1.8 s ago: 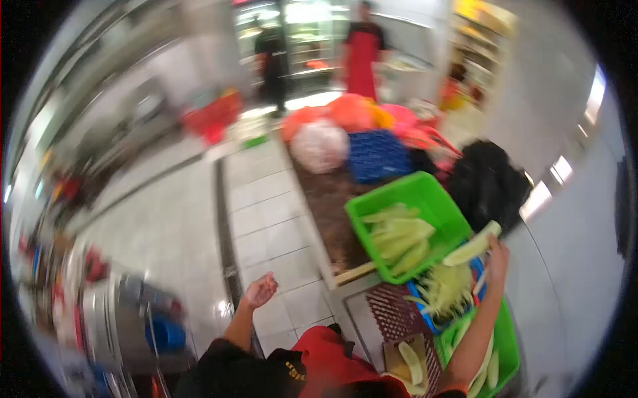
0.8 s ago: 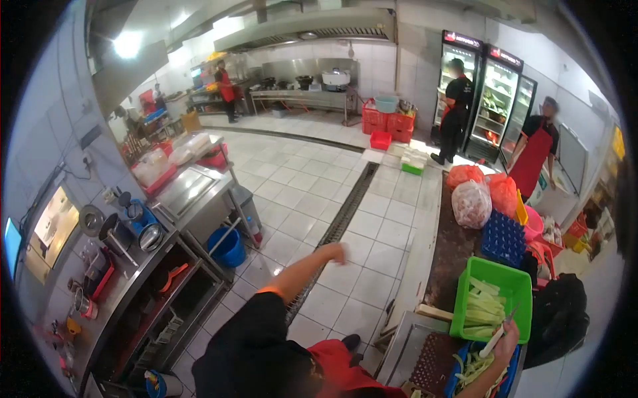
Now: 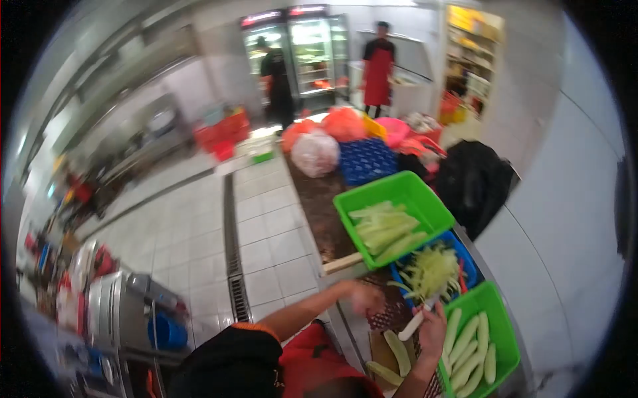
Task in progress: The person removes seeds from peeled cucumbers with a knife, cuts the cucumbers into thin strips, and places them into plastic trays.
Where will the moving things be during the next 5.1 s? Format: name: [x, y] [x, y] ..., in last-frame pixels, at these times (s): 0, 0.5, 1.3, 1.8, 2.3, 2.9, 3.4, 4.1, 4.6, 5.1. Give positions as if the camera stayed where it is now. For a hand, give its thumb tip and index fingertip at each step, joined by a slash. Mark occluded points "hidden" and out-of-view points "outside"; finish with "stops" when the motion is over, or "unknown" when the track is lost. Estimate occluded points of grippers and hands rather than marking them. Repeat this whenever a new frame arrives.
white-handled knife: [422, 314] [455, 271] [458, 318] outside outside [466, 331] [459, 284] [466, 281] [431, 316] [393, 338]
long peeled cucumber piece: [384, 373] [384, 373] [384, 373] [384, 373] [400, 379] [430, 298] [424, 303] [417, 307] [397, 326] [364, 346]
left hand: [382, 310]/[386, 306] [435, 286]/[434, 292] [427, 335]/[429, 337] [393, 354]/[410, 341] [378, 389]/[390, 380] [428, 276]/[450, 285] [421, 284]/[446, 282] [419, 292]/[444, 282] [391, 297]/[422, 308] [361, 321]/[384, 330]
right hand: [426, 311]/[434, 296] [450, 273]/[457, 267] [470, 306]/[466, 299] outside/[432, 397] outside [460, 337]/[462, 327] [454, 310]/[465, 282] [476, 289]/[476, 280] [437, 323]/[439, 317] [401, 341]/[405, 339]

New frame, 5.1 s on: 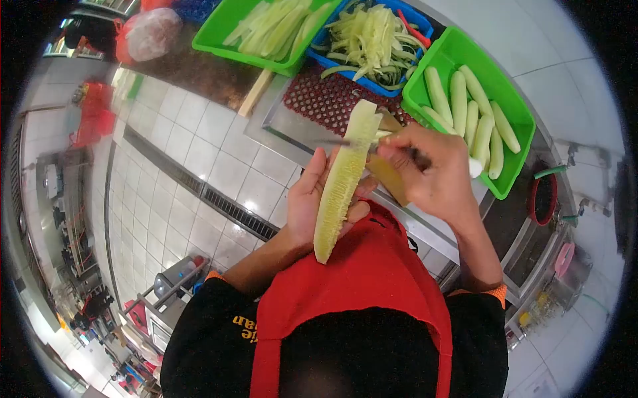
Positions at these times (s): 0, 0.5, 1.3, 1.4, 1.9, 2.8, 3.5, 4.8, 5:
white-handled knife: [376, 148] [356, 168] [335, 231] [333, 233] [360, 68] [410, 21] outside [385, 27] [412, 3]
long peeled cucumber piece: [344, 181] [337, 186] [327, 183] [320, 182] [349, 27] outside outside outside [353, 3]
left hand: [313, 150]/[356, 141] [312, 153]/[350, 143] [300, 150]/[341, 138] [300, 147]/[336, 138] [336, 3]/[353, 11] outside outside outside outside
right hand: [392, 147]/[395, 142] [364, 175]/[372, 171] [339, 236]/[345, 230] [336, 237]/[342, 229] [366, 74]/[367, 76] [391, 8]/[401, 4] outside [393, 39]/[391, 19] [407, 2]/outside

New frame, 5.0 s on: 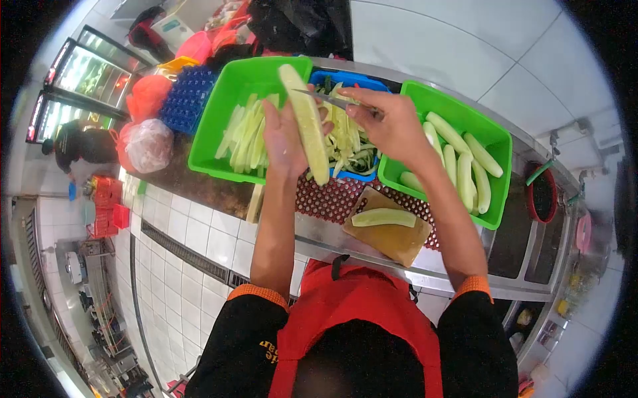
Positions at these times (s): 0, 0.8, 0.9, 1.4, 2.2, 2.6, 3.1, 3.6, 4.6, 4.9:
white-handled knife: [354, 106] [354, 252] [351, 263] [346, 288] [339, 274] [323, 205] [349, 77] [340, 51] [363, 15] [314, 66]
long peeled cucumber piece: [307, 123] [335, 265] [333, 265] [333, 267] [325, 245] [304, 158] [312, 102] [326, 72] [310, 51] [258, 89]
left hand: [259, 99]/[305, 86] [286, 234]/[343, 224] [286, 235]/[340, 225] [289, 237]/[340, 230] [307, 215]/[335, 210] [288, 128]/[310, 121] [314, 83]/[329, 91] [339, 96]/[348, 100] [354, 129]/[352, 129] [364, 132]/[365, 125]
right hand: [349, 109]/[348, 97] [363, 256]/[357, 246] [359, 264]/[352, 255] [357, 293]/[349, 285] [348, 282]/[344, 273] [330, 210]/[327, 201] [334, 77]/[342, 84] [321, 62]/[327, 67] [336, 25]/[354, 37] [268, 58]/[294, 67]

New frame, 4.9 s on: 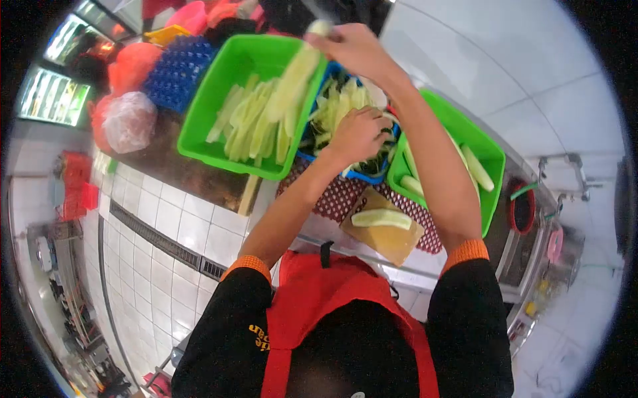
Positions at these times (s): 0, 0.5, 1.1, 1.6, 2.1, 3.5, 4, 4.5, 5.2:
white-handled knife: [357, 62] [429, 195] [431, 261] [437, 248] [417, 233] hidden hidden [427, 90] [395, 90]
long peeled cucumber piece: [297, 76] [302, 134] hidden hidden hidden hidden hidden hidden hidden
curved peeled cucumber piece: [382, 218] [396, 220] [398, 212] [447, 178] [471, 213] [458, 329] [453, 323] [444, 173] [377, 139]
narrow peeled cucumber strip: hidden hidden hidden hidden hidden [479, 316] [470, 292] [464, 173] [392, 136]
left hand: [384, 137]/[385, 129] [376, 225]/[384, 209] [378, 198]/[404, 205] [401, 170]/[438, 149] [435, 198]/[460, 170] [448, 261]/[506, 186] [414, 265]/[463, 218] [486, 186]/[438, 139] [409, 113]/[363, 115]
right hand: [309, 41]/[330, 56] [428, 189]/[418, 175] [431, 266]/[422, 254] [422, 264]/[436, 253] [403, 247]/[413, 233] [383, 267]/[398, 241] [385, 245]/[396, 217] [408, 135]/[418, 103] [369, 104]/[381, 96]

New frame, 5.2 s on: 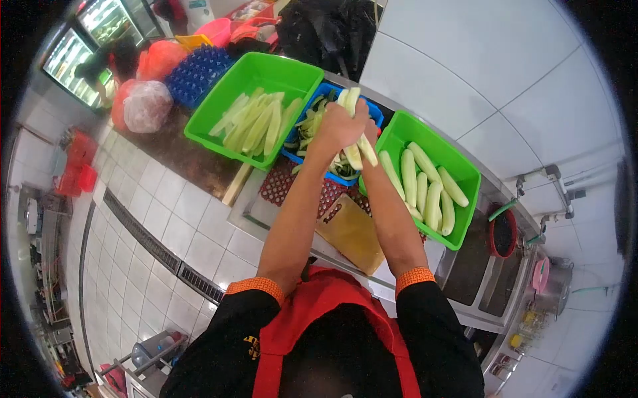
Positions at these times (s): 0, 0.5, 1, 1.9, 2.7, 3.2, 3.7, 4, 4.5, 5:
white-handled knife: [365, 95] [357, 101] [371, 82] [336, 115] [280, 233] [270, 266] [321, 150] [342, 105] [354, 96] [335, 111]
curved peeled cucumber piece: [348, 134] [325, 122] [307, 109] [303, 145] [280, 236] [279, 236] [299, 155] [314, 117] [310, 111] [322, 91]
narrow peeled cucumber strip: [361, 134] [338, 120] [344, 144] stops
left hand: [371, 108]/[338, 115] [342, 115]/[331, 108] [298, 93]/[319, 88] [284, 118]/[326, 113] [250, 202]/[290, 199] [257, 205]/[293, 203] [291, 133]/[311, 130] [310, 98]/[322, 100] [304, 92]/[318, 92] [316, 69]/[335, 77]
right hand: [347, 113]/[358, 107] [342, 94]/[346, 100] [368, 84]/[367, 89] [347, 120]/[347, 115] [288, 240]/[287, 230] [282, 273]/[280, 264] [316, 163]/[322, 158] [323, 107]/[339, 100] [350, 97]/[356, 99] [331, 110]/[343, 113]

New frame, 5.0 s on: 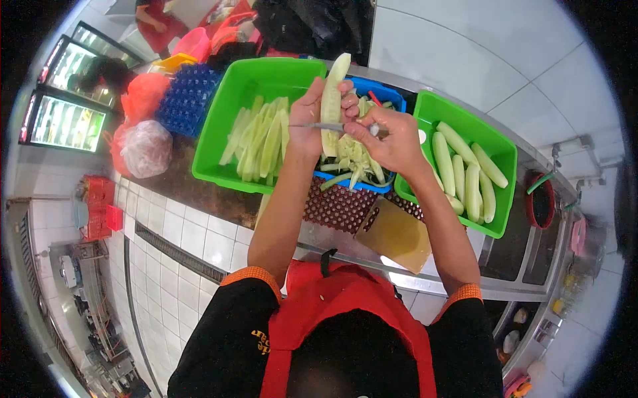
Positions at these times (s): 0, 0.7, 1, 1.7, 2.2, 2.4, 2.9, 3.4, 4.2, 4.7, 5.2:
white-handled knife: [354, 128] [358, 124] [385, 100] [420, 30] [414, 31] [391, 33] [327, 116] [376, 145] [314, 297] [412, 133] [454, 163]
curved peeled cucumber piece: [332, 104] [334, 90] [337, 79] [380, 59] [389, 65] [368, 69] [284, 130] [285, 146] stops
left hand: [317, 77]/[343, 82] [327, 64]/[344, 71] [336, 55]/[354, 62] [367, 105]/[379, 104] [363, 128]/[362, 128] [360, 123]/[354, 124] [238, 243]/[243, 245] [253, 318]/[259, 322] [250, 288]/[248, 281] [249, 265]/[244, 254] [349, 270]/[357, 247]
right hand: [349, 129]/[364, 129] [349, 122]/[364, 127] [380, 96]/[383, 100] [392, 22]/[397, 35] [388, 32]/[401, 46] [364, 37]/[379, 45] [279, 98]/[290, 100] [334, 121]/[334, 118] [310, 325]/[295, 304] [392, 147]/[401, 110] [423, 167]/[436, 142]

